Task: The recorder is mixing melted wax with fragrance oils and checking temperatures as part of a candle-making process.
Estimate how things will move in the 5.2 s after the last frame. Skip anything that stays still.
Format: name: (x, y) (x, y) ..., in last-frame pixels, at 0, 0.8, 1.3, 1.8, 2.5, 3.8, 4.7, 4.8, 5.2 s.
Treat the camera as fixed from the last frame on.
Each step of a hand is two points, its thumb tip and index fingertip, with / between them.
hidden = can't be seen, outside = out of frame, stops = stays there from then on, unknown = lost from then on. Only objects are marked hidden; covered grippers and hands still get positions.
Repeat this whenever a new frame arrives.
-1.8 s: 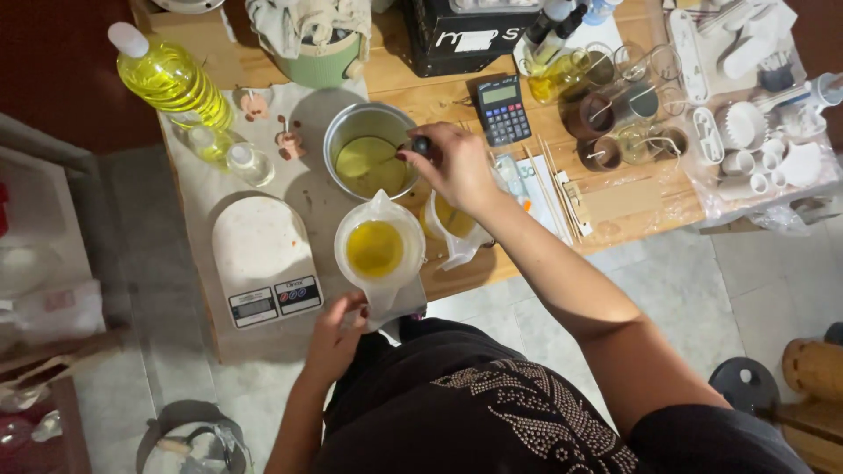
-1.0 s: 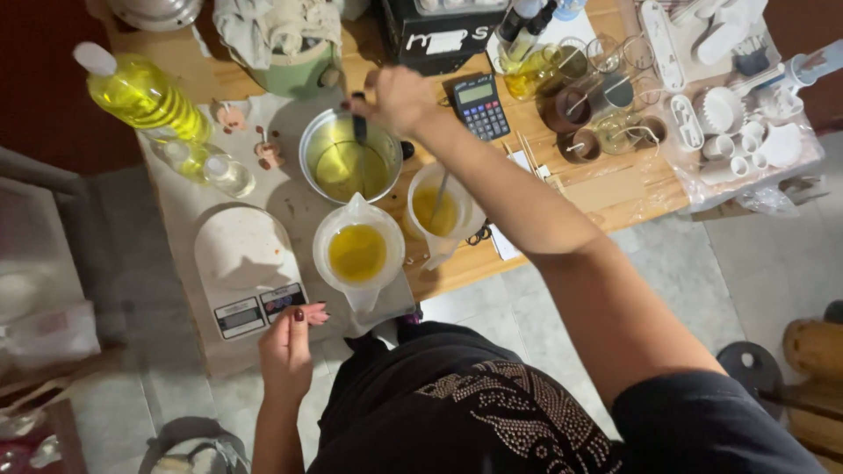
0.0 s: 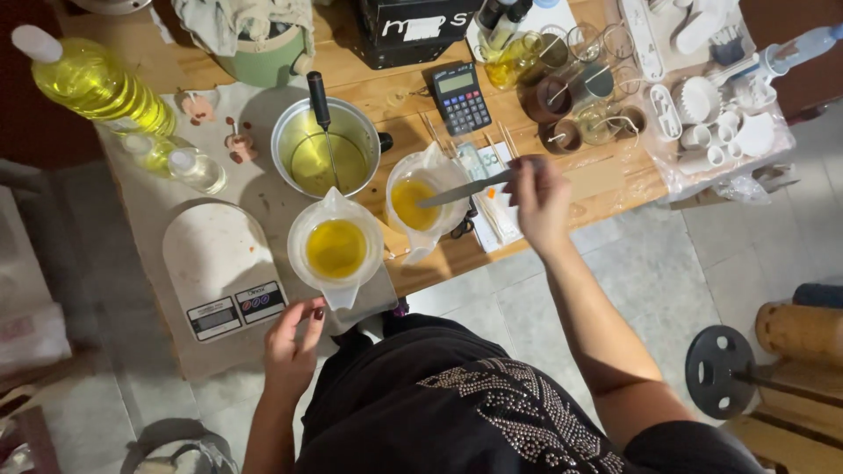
metal stirring knife: (469, 190) (375, 252) (332, 274) (330, 277) (352, 237) hidden (326, 249) stops
left hand: (319, 312)/(319, 303) (337, 313)/(350, 301) (339, 314)/(353, 312) (338, 312)/(354, 307) (336, 307)/(336, 313) (342, 312)/(342, 318) (340, 312)/(339, 323) (340, 311)/(338, 322) (339, 312)/(341, 317)
right hand: (515, 170)/(510, 171) (417, 242)/(411, 238) (330, 276)/(328, 266) (325, 281)/(323, 274) (355, 247)/(359, 240) (330, 283)/(330, 275) (332, 252)/(334, 242) (323, 271)/(324, 264) (334, 254)/(336, 244)

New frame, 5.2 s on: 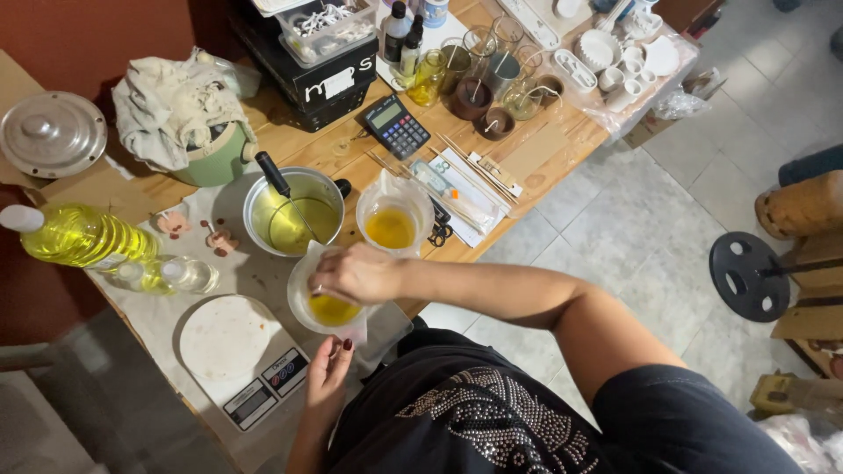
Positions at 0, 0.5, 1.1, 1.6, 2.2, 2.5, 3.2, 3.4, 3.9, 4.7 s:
metal stirring knife: (316, 292) (319, 291) (335, 287) (331, 286) (342, 304) (334, 306) (336, 299) (348, 308) (338, 307) (345, 305)
left hand: (348, 344)/(352, 348) (349, 343)/(353, 349) (351, 340)/(354, 338) (351, 338)/(363, 331) (348, 337)/(359, 331) (349, 336)/(361, 330) (348, 339)/(362, 331) (345, 338)/(358, 327) (345, 339)/(358, 328) (342, 360)/(345, 352)
right hand: (321, 291)/(320, 282) (322, 291)/(320, 284) (337, 294)/(332, 287) (334, 291)/(329, 284) (342, 308)/(339, 302) (338, 310)/(328, 306) (337, 303)/(331, 297) (346, 312)/(344, 306) (339, 315)/(334, 309) (394, 337)/(392, 347)

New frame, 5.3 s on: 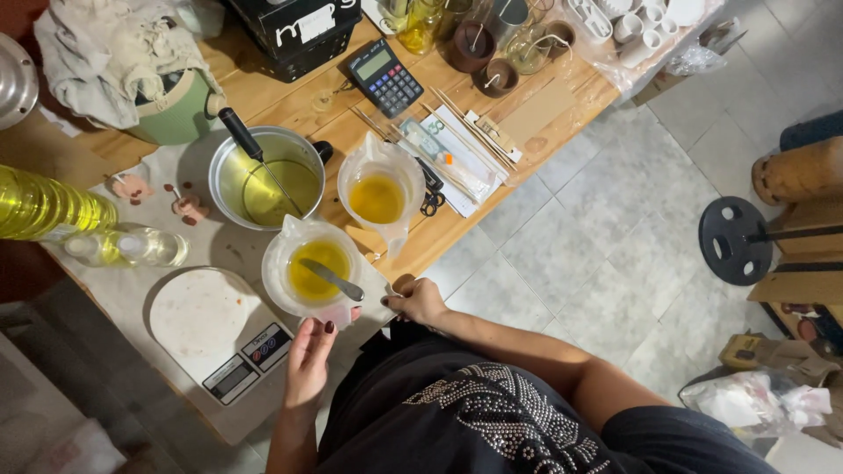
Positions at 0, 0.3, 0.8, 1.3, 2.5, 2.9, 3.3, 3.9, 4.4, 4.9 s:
metal stirring knife: (332, 278) (332, 278) (306, 260) (317, 247) (318, 260) (321, 255) (326, 242) (310, 268) (311, 272) (318, 260)
right hand: (385, 301)/(398, 309) (412, 310)/(425, 302) (305, 265)/(306, 257) (317, 253)/(316, 245) (317, 251)/(318, 247) (320, 246)/(320, 244) (326, 234)/(327, 230) (310, 270)/(313, 266) (311, 278)/(311, 273) (321, 269)/(320, 262)

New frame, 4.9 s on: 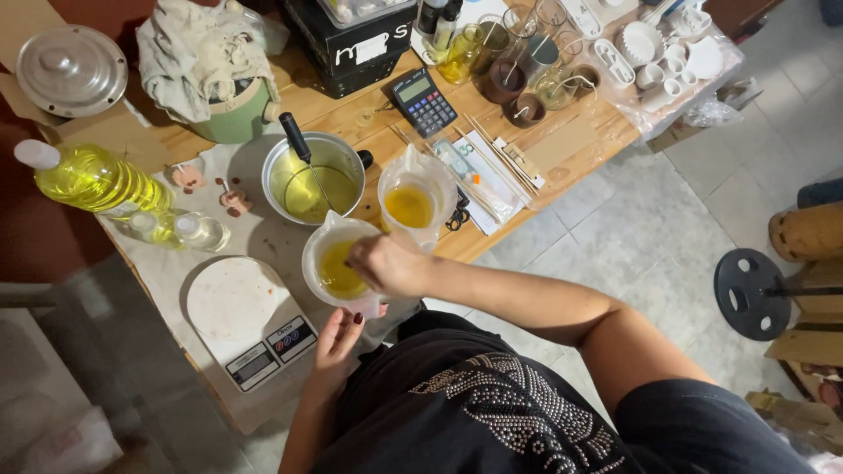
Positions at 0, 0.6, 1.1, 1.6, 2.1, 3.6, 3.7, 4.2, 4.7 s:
metal stirring knife: (350, 263) (338, 258) (340, 268) (350, 268) (354, 248) (351, 249) (352, 261) (356, 261) (371, 297)
translucent plastic measuring jug: (345, 263) (350, 263) (352, 263) (350, 258) (349, 263) (348, 264) (347, 265) (355, 272) (367, 275)
left hand: (360, 316)/(374, 306) (362, 319)/(372, 314) (362, 319)/(369, 318) (359, 318)/(364, 319) (362, 317)/(375, 309) (364, 318)/(376, 310) (364, 317)/(377, 309) (376, 326)/(382, 311) (386, 338)/(388, 327)
right hand: (355, 269)/(355, 263) (346, 264)/(344, 257) (343, 272)/(342, 265) (352, 273)/(350, 268) (357, 252)/(356, 246) (354, 252)/(351, 248) (352, 261)/(352, 257) (357, 264)/(358, 257) (387, 307)/(382, 299)

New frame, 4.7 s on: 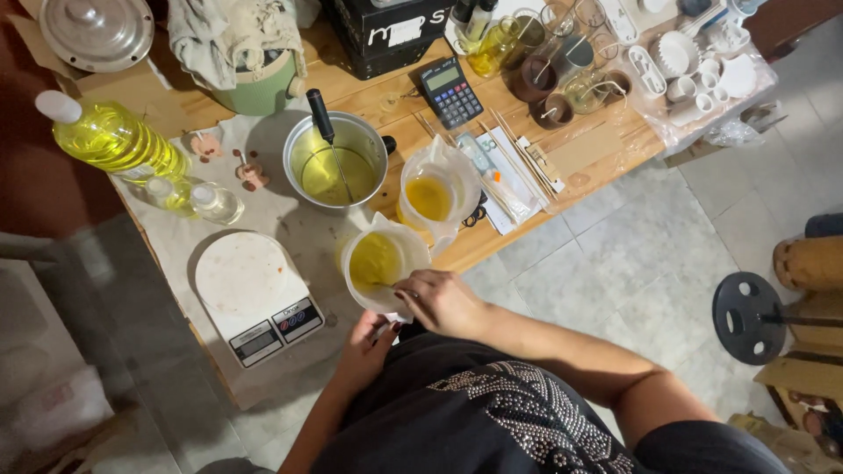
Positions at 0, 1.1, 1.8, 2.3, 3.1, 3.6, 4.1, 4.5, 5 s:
black-handled probe thermometer: (327, 132) (327, 132) (327, 132) (330, 143) (324, 145) (320, 150) (300, 149) (296, 151) (294, 157)
metal stirring knife: (387, 287) (377, 257) (380, 247) (371, 256) (359, 258) (355, 248) (343, 264) (344, 268) (360, 271)
translucent plastic measuring jug: (385, 265) (376, 258) (357, 260) stops
left hand: (395, 329)/(397, 318) (389, 315)/(391, 306) (319, 308)/(324, 297) (329, 104)/(303, 100) (313, 119)/(317, 108) (309, 123)/(312, 111) (293, 130)/(293, 112) (290, 133)/(290, 116) (285, 132)/(284, 119)
right hand: (403, 298)/(398, 289) (379, 261)/(377, 251) (382, 251)/(388, 246) (383, 264)/(388, 255) (373, 267)/(372, 257) (364, 250)/(360, 243) (350, 267)/(348, 263) (349, 270)/(349, 266) (365, 273)/(366, 266)

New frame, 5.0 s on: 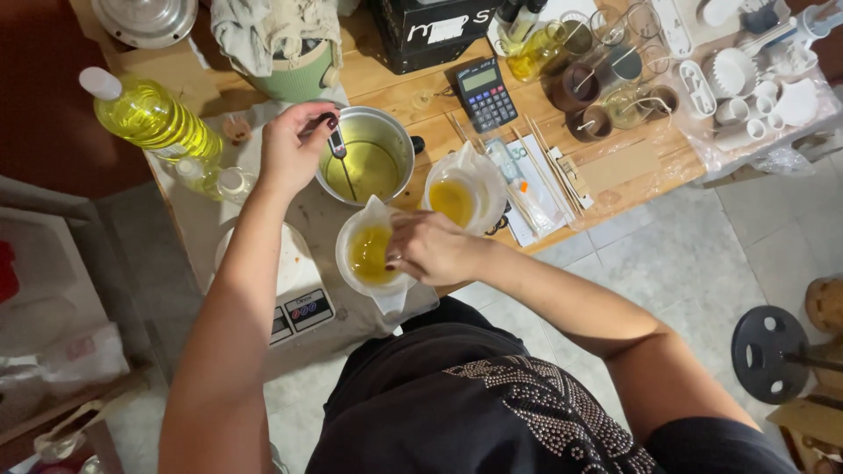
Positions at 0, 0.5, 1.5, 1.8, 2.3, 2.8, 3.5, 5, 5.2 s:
black-handled probe thermometer: (339, 149) (345, 144) (365, 151) stops
metal stirring knife: (390, 267) (401, 254) (387, 264) (404, 263) (398, 246) (390, 279) (389, 264) (384, 246) (406, 269)
left hand: (332, 123)/(333, 109) (324, 115)/(322, 101) (282, 382)/(286, 368) (286, 414)/(302, 398) (309, 398)/(328, 408) (320, 377)/(338, 391) (312, 388)/(331, 402) (302, 381)/(325, 392) (302, 382)/(324, 393)
right hand: (394, 270)/(396, 264) (405, 256)/(409, 253) (394, 262)/(390, 257) (404, 257)/(404, 249) (403, 244)/(401, 238) (397, 277)/(391, 274) (401, 263)/(393, 258) (396, 242)/(393, 240) (405, 262)/(403, 257)

